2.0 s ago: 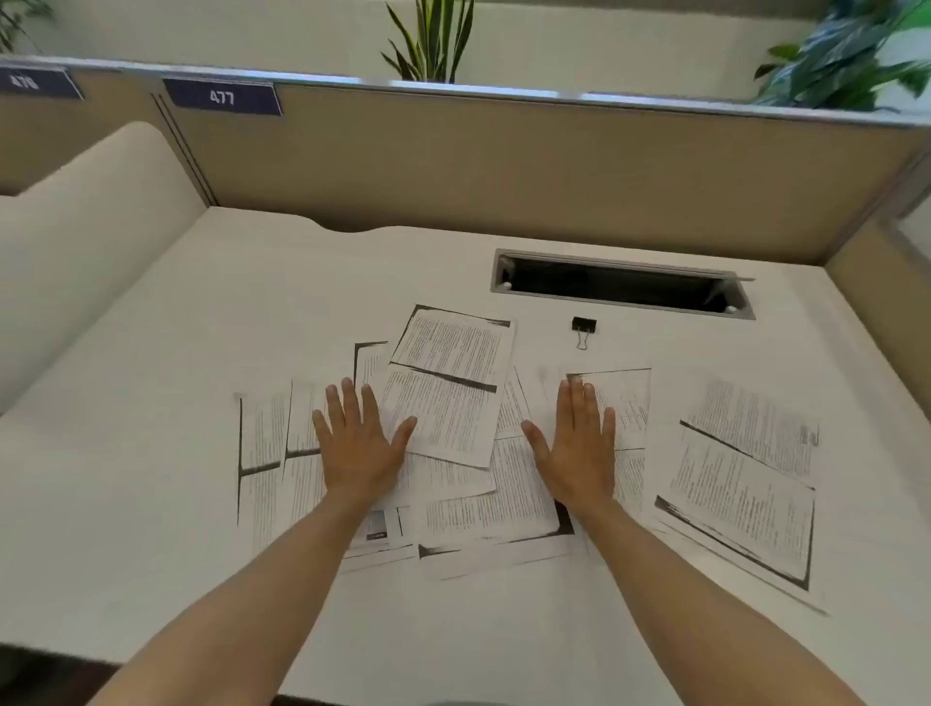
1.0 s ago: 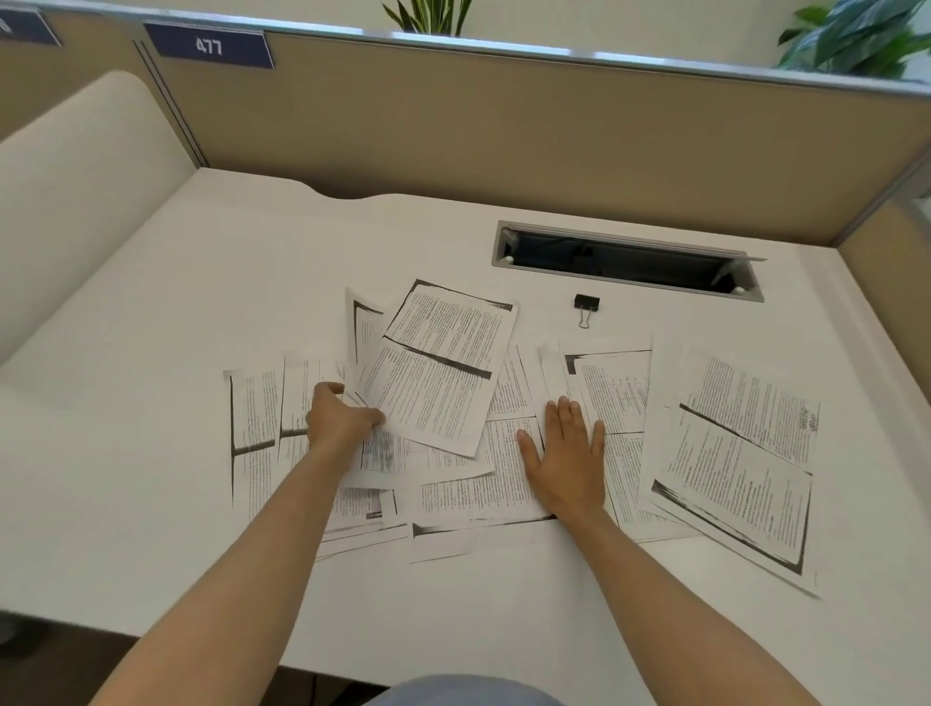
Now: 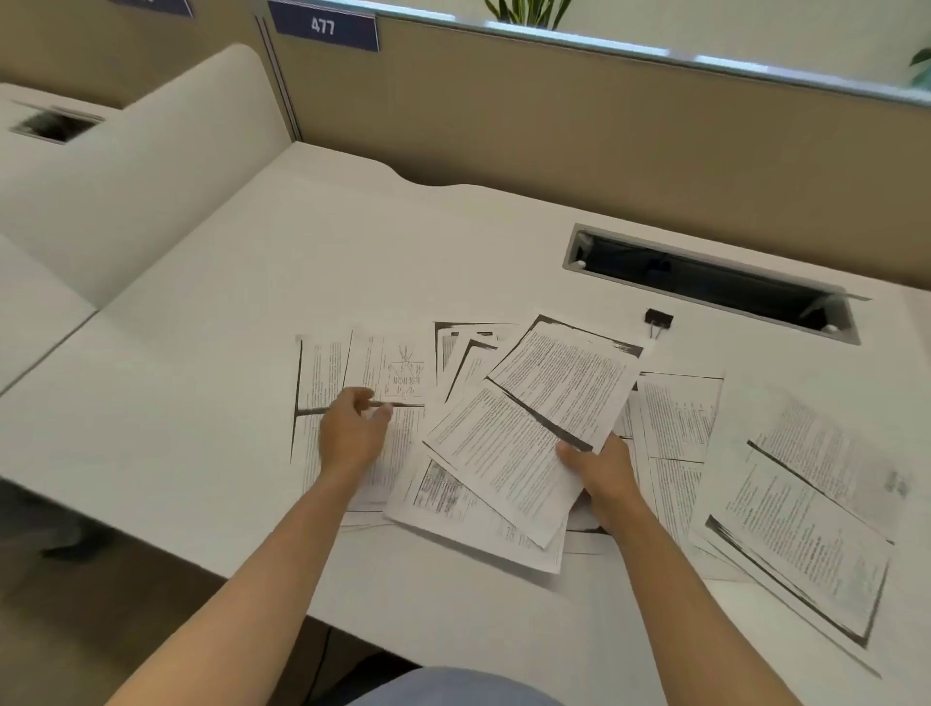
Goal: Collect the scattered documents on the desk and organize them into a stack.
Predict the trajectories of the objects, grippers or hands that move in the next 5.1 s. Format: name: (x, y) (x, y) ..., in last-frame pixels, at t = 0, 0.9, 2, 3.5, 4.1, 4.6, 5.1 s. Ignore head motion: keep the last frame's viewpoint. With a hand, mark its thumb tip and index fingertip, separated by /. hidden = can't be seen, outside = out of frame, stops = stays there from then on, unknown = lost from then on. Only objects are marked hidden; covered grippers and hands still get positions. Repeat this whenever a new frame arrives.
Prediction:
stack of printed documents: (516, 434) (520, 436) (522, 451) (578, 467) (591, 471) (551, 318) (562, 480)
left hand: (388, 403)/(368, 393) (382, 414)/(345, 391) (483, 428)/(467, 392) (494, 398)/(469, 370) (497, 279)/(483, 239) (499, 252)/(488, 220) (523, 412)/(512, 406)
right hand: (556, 447)/(562, 422) (556, 454)/(564, 425) (625, 423)/(612, 419) (642, 477)/(656, 453) (637, 474)/(655, 445) (636, 477)/(649, 448) (643, 448)/(624, 443)

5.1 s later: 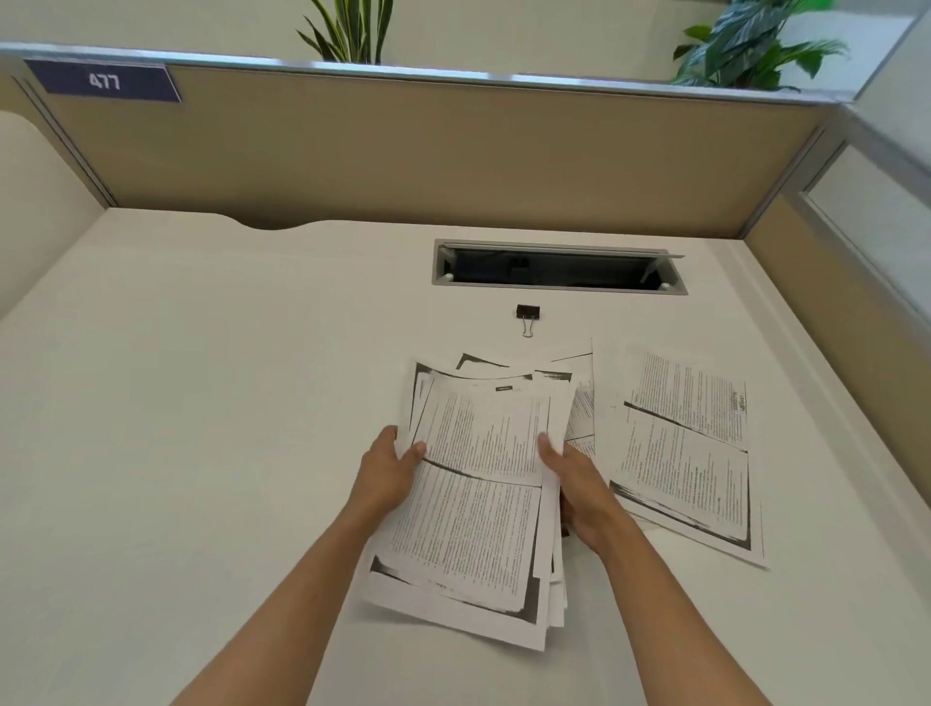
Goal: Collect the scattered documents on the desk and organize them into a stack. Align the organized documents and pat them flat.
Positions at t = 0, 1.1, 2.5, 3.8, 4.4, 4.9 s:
stack of printed documents: (473, 492) (474, 354) (475, 386) (466, 383) (433, 468) (432, 467)
left hand: (420, 438)/(410, 434) (414, 349)/(367, 299) (419, 403)/(365, 355) (408, 388)/(402, 365) (381, 446)/(371, 428) (382, 449)/(373, 433)
right hand: (535, 439)/(520, 438) (531, 382)/(567, 334) (529, 421)/(563, 383) (529, 419)/(546, 387) (556, 533)/(610, 457) (602, 516)/(620, 465)

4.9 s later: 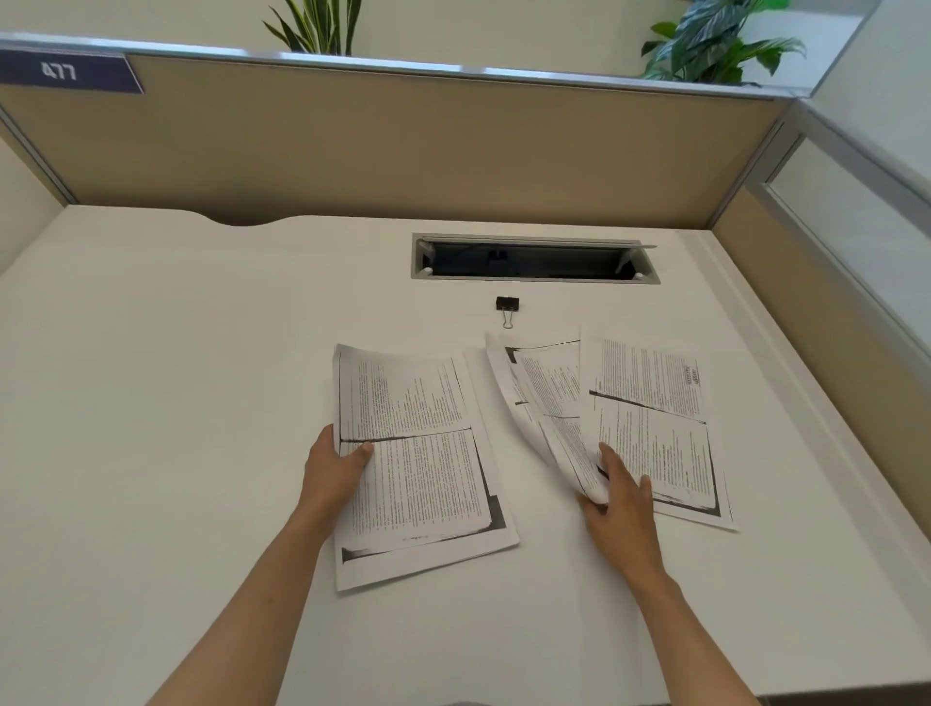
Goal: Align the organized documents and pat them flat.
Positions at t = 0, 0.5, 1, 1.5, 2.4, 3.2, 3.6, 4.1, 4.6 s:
stack of printed documents: (417, 459) (418, 457) (440, 448) (438, 449) (465, 374) (465, 371) (468, 365) (469, 365) (445, 338)
left hand: (367, 443)/(357, 427) (367, 443)/(359, 428) (358, 403)/(364, 420) (385, 432)/(364, 420) (417, 407)/(400, 367) (413, 357)/(385, 316) (412, 349)/(398, 319) (417, 374)/(405, 349) (405, 367)/(377, 347)
right hand: (584, 498)/(600, 449) (597, 487)/(577, 447) (421, 545)/(406, 506) (500, 452)/(539, 418) (524, 396)/(524, 370) (522, 385)/(536, 341) (525, 376)/(538, 343) (517, 395)/(540, 364) (520, 434)/(539, 396)

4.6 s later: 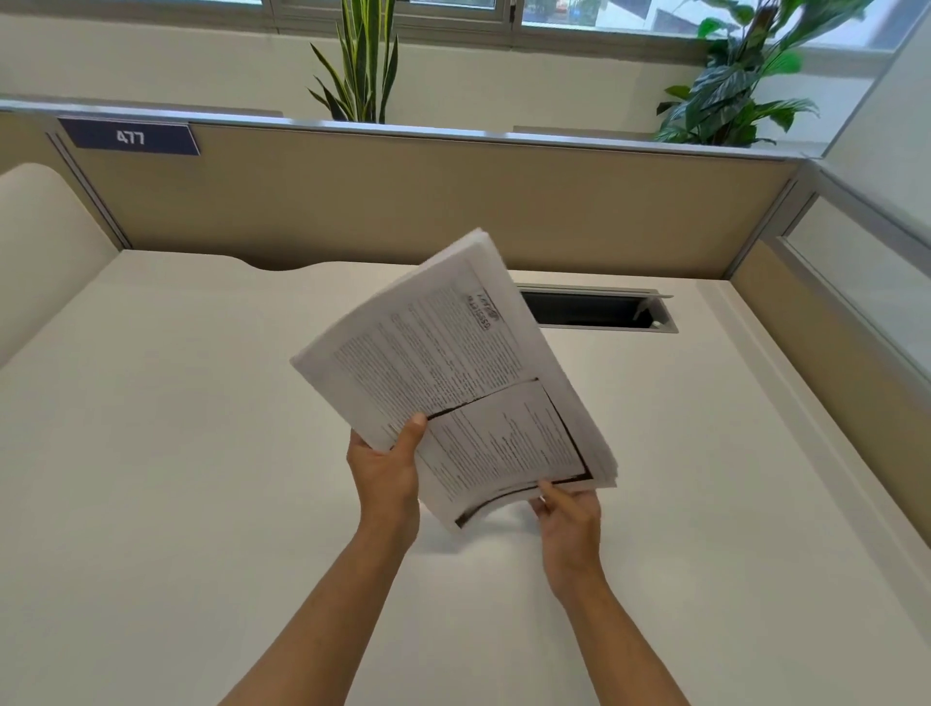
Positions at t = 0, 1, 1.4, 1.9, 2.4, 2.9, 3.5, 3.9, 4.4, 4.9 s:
stack of printed documents: (463, 386) (485, 416) (485, 432) (485, 426) (484, 425) (518, 385) (482, 386) (499, 394) (494, 396) (499, 421)
left hand: (422, 414)/(397, 393) (394, 410)/(384, 388) (403, 432)/(387, 392) (401, 417)/(399, 391) (402, 427)/(394, 407) (408, 406)/(403, 412) (443, 394)/(436, 380) (441, 387)/(447, 374) (442, 392)/(418, 370) (442, 391)/(435, 376)
right hand: (535, 484)/(554, 445) (580, 430)/(582, 395) (574, 452)/(582, 416) (570, 447)/(578, 417) (570, 446)/(575, 421) (584, 445)/(597, 418) (528, 479)/(553, 462) (554, 401)/(566, 373) (546, 413)/(566, 389) (560, 408)/(567, 383)

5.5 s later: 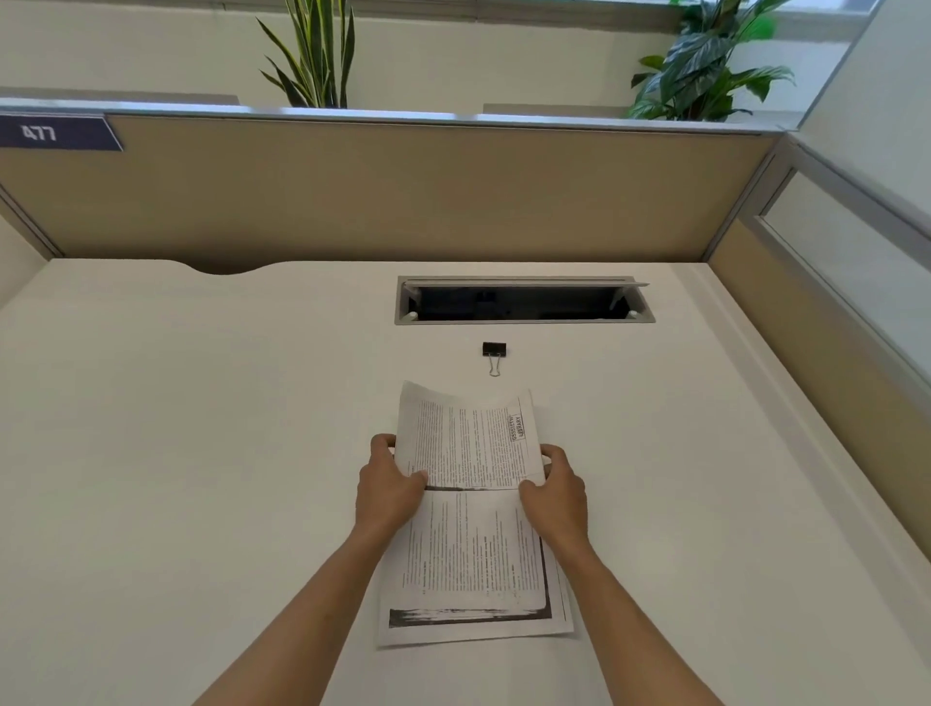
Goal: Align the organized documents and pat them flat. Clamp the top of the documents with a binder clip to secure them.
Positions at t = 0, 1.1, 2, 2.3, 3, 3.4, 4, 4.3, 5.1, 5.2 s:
black binder clip: (495, 352) (495, 352) (462, 410) (461, 431) (445, 457) (452, 452) (433, 457) (434, 460) (487, 446) (500, 452)
left hand: (423, 470)/(401, 442) (453, 455)/(433, 419) (449, 426)/(456, 428) (450, 447)/(457, 455) (442, 466)/(433, 485) (421, 456)/(427, 462) (417, 449)/(430, 451) (427, 435)/(441, 451) (427, 447)/(401, 434) (419, 462)/(371, 441)
right hand: (528, 483)/(534, 449) (473, 361)/(482, 332) (465, 410)/(454, 395) (463, 432)/(452, 414) (440, 465)/(434, 443) (453, 464)/(441, 443) (444, 463)/(430, 465) (446, 471)/(444, 470) (489, 457)/(501, 441) (501, 464)/(516, 446)

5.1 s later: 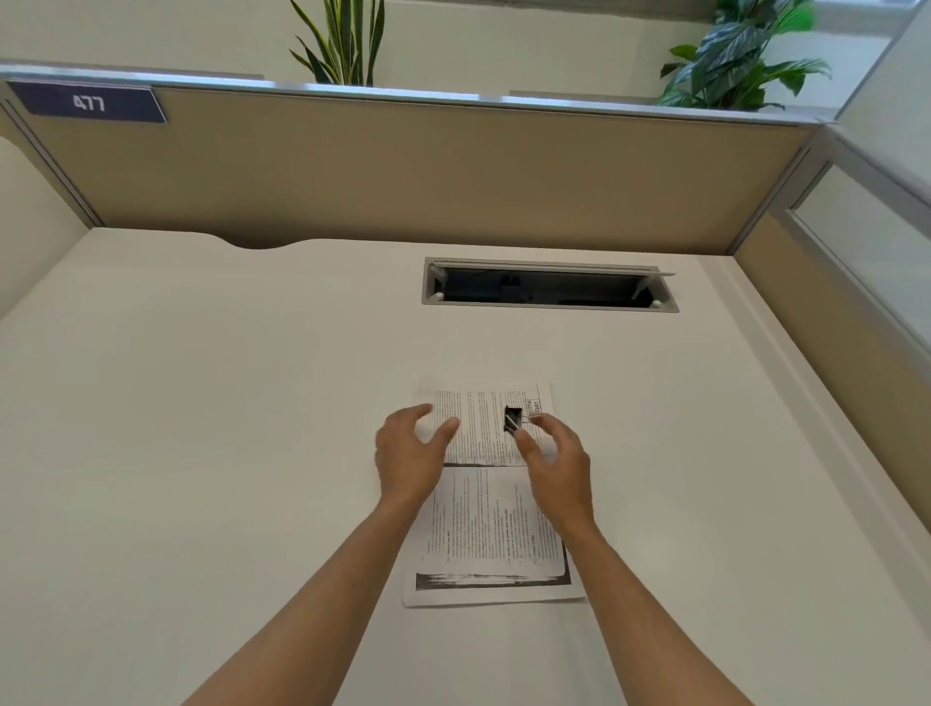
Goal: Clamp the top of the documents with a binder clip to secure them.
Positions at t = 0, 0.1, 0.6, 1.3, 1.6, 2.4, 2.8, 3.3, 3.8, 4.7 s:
black binder clip: (514, 421) (524, 428) (523, 438) (523, 440) (523, 439) (479, 322) (476, 340) (472, 344) (455, 352) (464, 338)
left hand: (456, 419)/(430, 406) (447, 434)/(400, 412) (447, 431)/(404, 430) (458, 412)/(425, 419) (451, 409)/(437, 410) (457, 401)/(449, 390) stops
right hand: (517, 430)/(527, 417) (527, 439)/(541, 423) (527, 452)/(545, 433) (528, 451)/(545, 432) (530, 451)/(547, 431) (488, 314)/(494, 299) (466, 323)/(488, 323) (461, 325)/(481, 324) (447, 336)/(461, 331) (458, 325)/(469, 324)

